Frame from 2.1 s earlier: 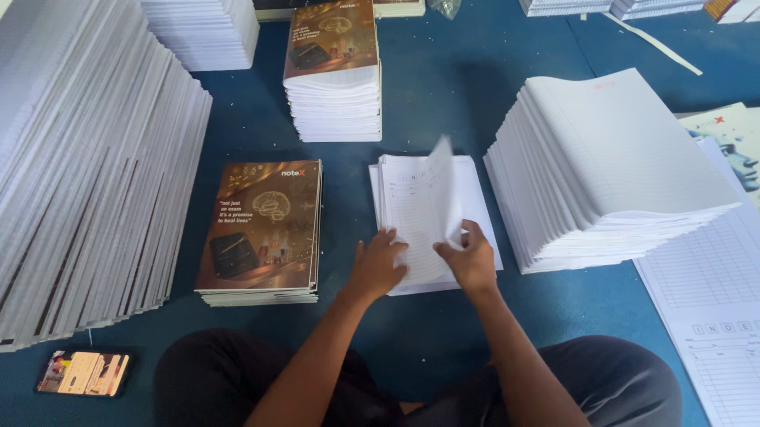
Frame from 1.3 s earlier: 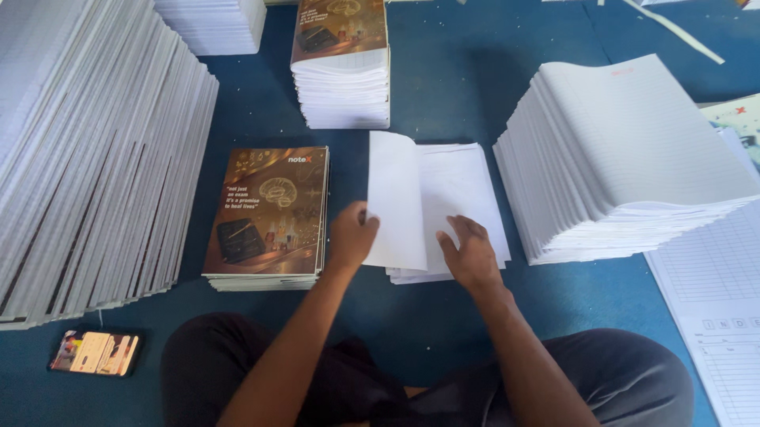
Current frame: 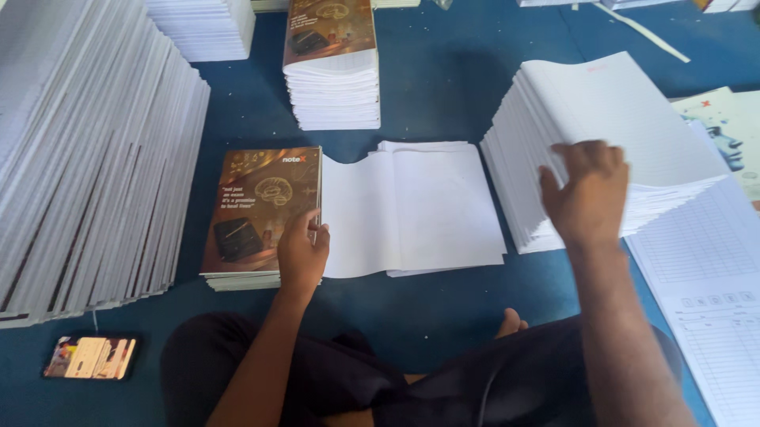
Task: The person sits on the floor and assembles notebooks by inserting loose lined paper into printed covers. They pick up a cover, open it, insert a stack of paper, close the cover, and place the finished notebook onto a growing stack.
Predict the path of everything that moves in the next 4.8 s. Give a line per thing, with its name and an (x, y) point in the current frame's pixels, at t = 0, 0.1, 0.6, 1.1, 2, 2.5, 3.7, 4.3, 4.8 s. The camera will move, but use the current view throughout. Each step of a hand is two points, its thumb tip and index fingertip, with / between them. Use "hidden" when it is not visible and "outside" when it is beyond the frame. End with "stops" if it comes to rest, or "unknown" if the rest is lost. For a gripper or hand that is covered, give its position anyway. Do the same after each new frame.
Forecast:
folded white index sheet: (398, 211) (399, 212) (408, 208) (408, 208) (408, 208) (408, 208) (379, 204) (432, 194) (431, 198)
folded bundle of lined paper: (620, 121) (620, 121) (615, 124) (581, 150) (497, 189) (456, 186) (446, 201) (467, 208) hidden
left hand: (326, 228)/(318, 209) (336, 227)/(328, 208) (425, 231)/(428, 222) (546, 161)/(555, 170) (437, 212)/(449, 203) (376, 221)/(369, 221) (387, 264)/(374, 236) (390, 238)/(383, 218) (391, 232)/(389, 218)
right hand: (544, 174)/(557, 149) (569, 172)/(586, 144) (585, 186)/(596, 157) (532, 212)/(545, 191) (542, 205)/(542, 200) (482, 206)/(489, 185) (477, 213)/(484, 200) (476, 220)/(485, 209) (469, 220)/(469, 206)

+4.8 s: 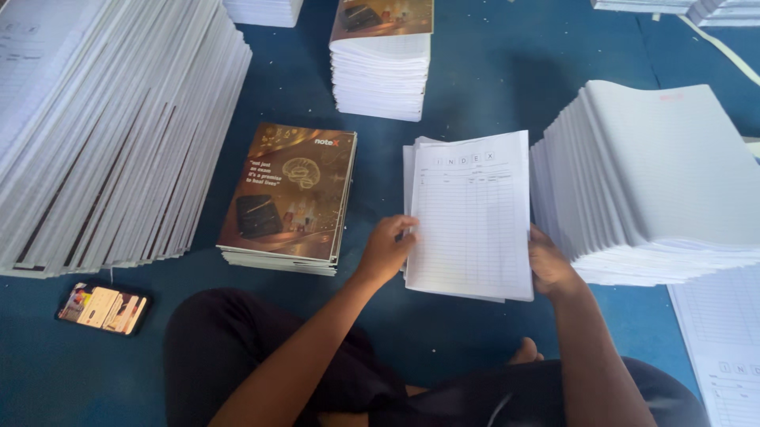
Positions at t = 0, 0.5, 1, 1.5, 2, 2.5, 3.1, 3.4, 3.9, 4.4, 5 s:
folded white index sheet: (470, 217) (436, 213) (424, 209) (422, 209) (421, 211) (418, 213) (403, 209) (410, 208) (419, 212) (448, 219) (457, 228)
brown noteX notebook cover: (290, 191) (290, 191) (290, 191) (290, 191) (290, 191) (290, 191) (290, 191) (290, 191) (290, 191) (293, 186) (307, 187)
left hand: (415, 236)/(415, 222) (394, 208)/(409, 205) (392, 201)/(409, 197) (390, 200)/(409, 202) (399, 210)/(410, 210) (402, 214)/(414, 214) (398, 208)/(419, 205) (404, 208)/(416, 204) (402, 207)/(408, 212) (337, 272)/(321, 229) (343, 240)/(341, 235)
right hand: (501, 238)/(502, 222) (486, 240)/(491, 220) (487, 237)/(487, 220) (485, 240)/(489, 220) (482, 243)/(489, 221) (481, 237)/(485, 223) (508, 208)/(477, 221) (489, 224)/(478, 224) (473, 234)/(477, 221) (486, 230)/(490, 216) (492, 232)/(498, 216)

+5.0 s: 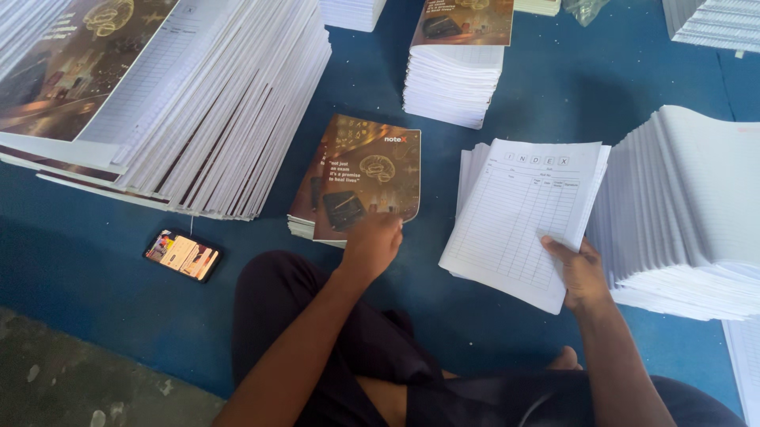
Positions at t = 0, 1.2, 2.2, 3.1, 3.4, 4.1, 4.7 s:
folded white index sheet: (524, 222) (486, 197) hidden hidden hidden hidden hidden
brown noteX notebook cover: (369, 178) (386, 171) (438, 194) (454, 193) (456, 195) (460, 193) (458, 184)
left hand: (400, 229)/(399, 224) (416, 213)/(401, 220) (379, 185)/(382, 171) (380, 182)/(388, 167) (383, 183)/(393, 167) (386, 182)/(397, 167) (392, 185)/(403, 176)
right hand: (545, 241)/(551, 229) (500, 217)/(509, 204) (482, 221)/(480, 206) (491, 227)/(488, 210) stops

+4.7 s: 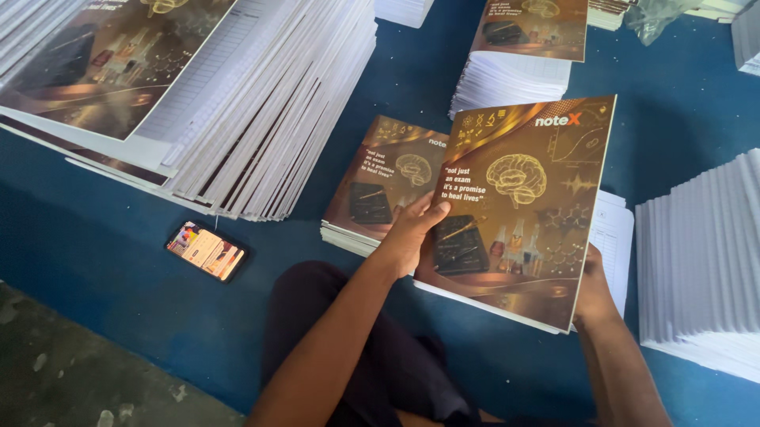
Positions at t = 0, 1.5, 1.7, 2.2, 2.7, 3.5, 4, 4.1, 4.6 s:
brown noteX notebook cover: (517, 211) (482, 186) (484, 178) (559, 40) outside (529, 20) (534, 12) (536, 9) (534, 34)
left hand: (445, 206)/(455, 195) (428, 189)/(437, 183) (430, 183)/(440, 178) (416, 170)/(426, 173) (409, 168)/(427, 177) (414, 176)/(433, 183) (415, 178)/(433, 183) (415, 178)/(434, 181) (435, 190)/(444, 188)
right hand: (543, 259)/(542, 241) (510, 258)/(510, 238) (514, 251)/(511, 233) (592, 107)/(592, 103) (591, 21)/(588, 20) (553, 67)/(566, 76) (570, 47)/(594, 67) (584, 42)/(606, 63) (590, 158)/(612, 153)

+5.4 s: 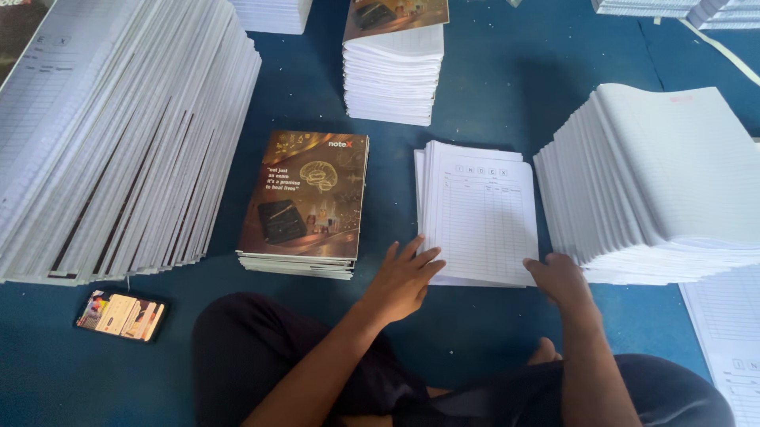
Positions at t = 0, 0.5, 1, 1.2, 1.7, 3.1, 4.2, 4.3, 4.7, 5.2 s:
folded white index sheet: (480, 215) (478, 216) (481, 215) (491, 213) (471, 210) (438, 221) (444, 227) stops
folded bundle of lined paper: (691, 163) (691, 163) (691, 163) (691, 163) (691, 163) (691, 163) (688, 166) (686, 169) (650, 188) (611, 207)
left hand: (425, 283)/(441, 263) (428, 287)/(439, 267) (426, 247)/(424, 235) (472, 227)/(452, 227) (437, 207)/(431, 207) (352, 227)/(337, 215) (511, 244)/(506, 240) (537, 227)/(531, 231) (609, 194)/(615, 208) (557, 216)/(561, 217)
right hand: (527, 261)/(543, 275) (525, 248)/(527, 250) (498, 242)/(509, 252) (489, 243)/(505, 256) (510, 235)/(522, 251) (529, 253)/(544, 249) (646, 227)/(672, 198) (629, 231)/(654, 204) (588, 244)/(621, 223) (672, 244)/(695, 277)

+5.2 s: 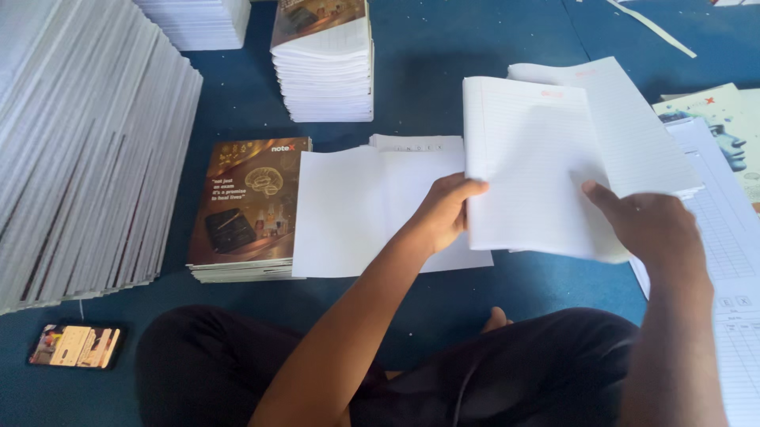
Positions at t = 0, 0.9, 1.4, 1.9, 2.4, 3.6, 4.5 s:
folded white index sheet: (386, 210) (386, 210) (364, 210) (351, 204) (387, 192) (399, 203) (400, 206)
folded bundle of lined paper: (537, 168) (454, 186) (451, 194) (444, 198) (447, 199) hidden hidden
left hand: (486, 184)/(494, 185) (351, 208)/(348, 202) (314, 231)/(283, 213) (314, 209)/(319, 197) (370, 220)/(371, 205) (348, 201)/(365, 195) (346, 199)/(365, 199)
right hand: (589, 194)/(616, 222) (475, 195)/(483, 182) (471, 202)/(485, 189) (466, 205)/(477, 193) (456, 206)/(470, 197) (443, 212)/(438, 206) (444, 216)/(439, 212)

